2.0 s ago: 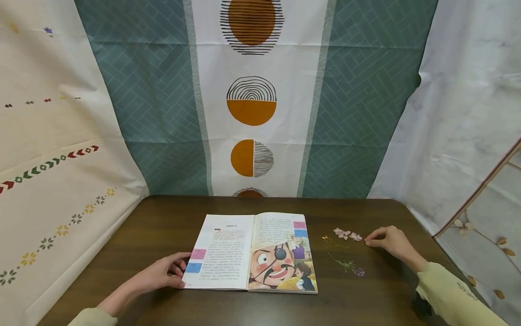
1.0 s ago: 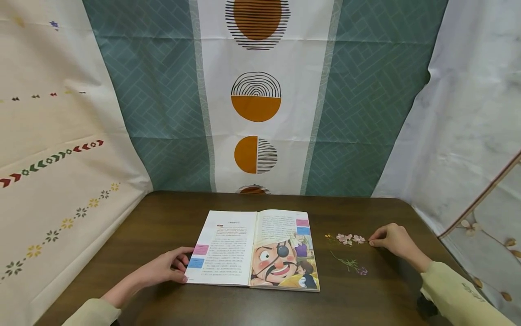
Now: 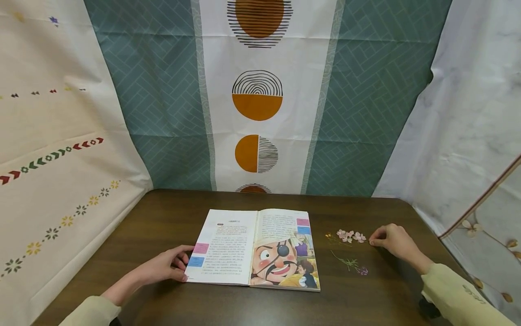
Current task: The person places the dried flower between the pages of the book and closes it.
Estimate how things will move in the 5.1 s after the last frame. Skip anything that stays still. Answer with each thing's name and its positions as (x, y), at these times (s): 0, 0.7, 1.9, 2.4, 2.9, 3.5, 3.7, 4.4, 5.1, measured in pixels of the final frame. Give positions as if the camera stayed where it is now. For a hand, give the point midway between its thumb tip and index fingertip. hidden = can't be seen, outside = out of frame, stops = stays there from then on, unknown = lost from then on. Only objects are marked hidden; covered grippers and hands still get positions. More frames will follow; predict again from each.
pink dried flower sprig: (351, 236) (352, 234) (317, 219) (296, 213) (277, 212) (266, 223) (265, 225) (268, 224) (267, 234)
right hand: (368, 244) (368, 243) (333, 226) (311, 217) (293, 214) (280, 222) (280, 223) (282, 221) (285, 215)

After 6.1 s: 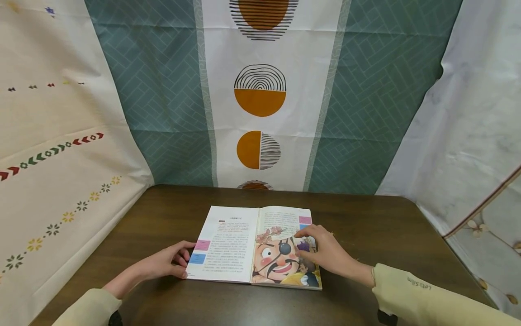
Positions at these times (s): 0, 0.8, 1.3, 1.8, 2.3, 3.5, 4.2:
right hand: (293, 247) (297, 279) (300, 278) (306, 268) (306, 242) (279, 204) (236, 201)

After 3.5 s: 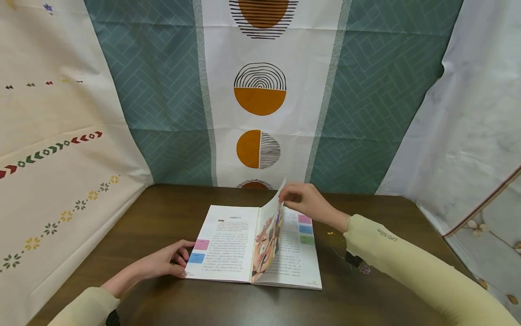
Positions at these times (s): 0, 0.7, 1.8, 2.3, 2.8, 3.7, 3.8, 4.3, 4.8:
right hand: (279, 203) (235, 200) (203, 221) (203, 227) (203, 232) (204, 228) (205, 228) stops

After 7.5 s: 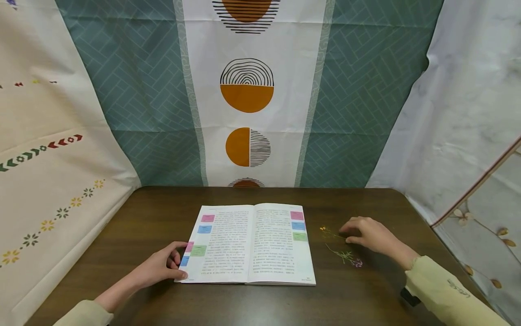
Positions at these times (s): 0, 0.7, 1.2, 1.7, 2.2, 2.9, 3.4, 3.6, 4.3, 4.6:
yellow dried flower sprig: (330, 232) (329, 232) (329, 231) (329, 232) (327, 233) (321, 222) (301, 222) (290, 220) (272, 224) (266, 226)
right hand: (342, 238) (342, 238) (342, 233) (342, 233) (341, 232) (337, 223) (315, 218) (305, 217) (284, 217) (278, 219)

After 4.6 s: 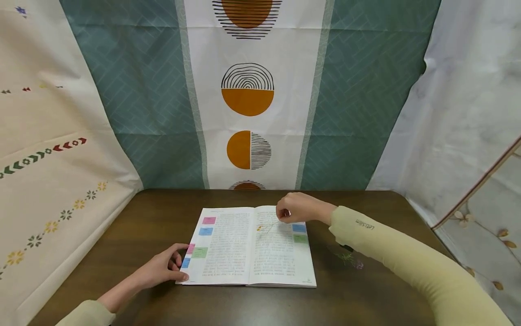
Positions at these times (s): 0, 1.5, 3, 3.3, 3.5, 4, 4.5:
yellow dried flower sprig: (266, 227) (267, 226) (276, 240) stops
right hand: (278, 221) (279, 219) (293, 237) (294, 251) (294, 259) (298, 280) (300, 280)

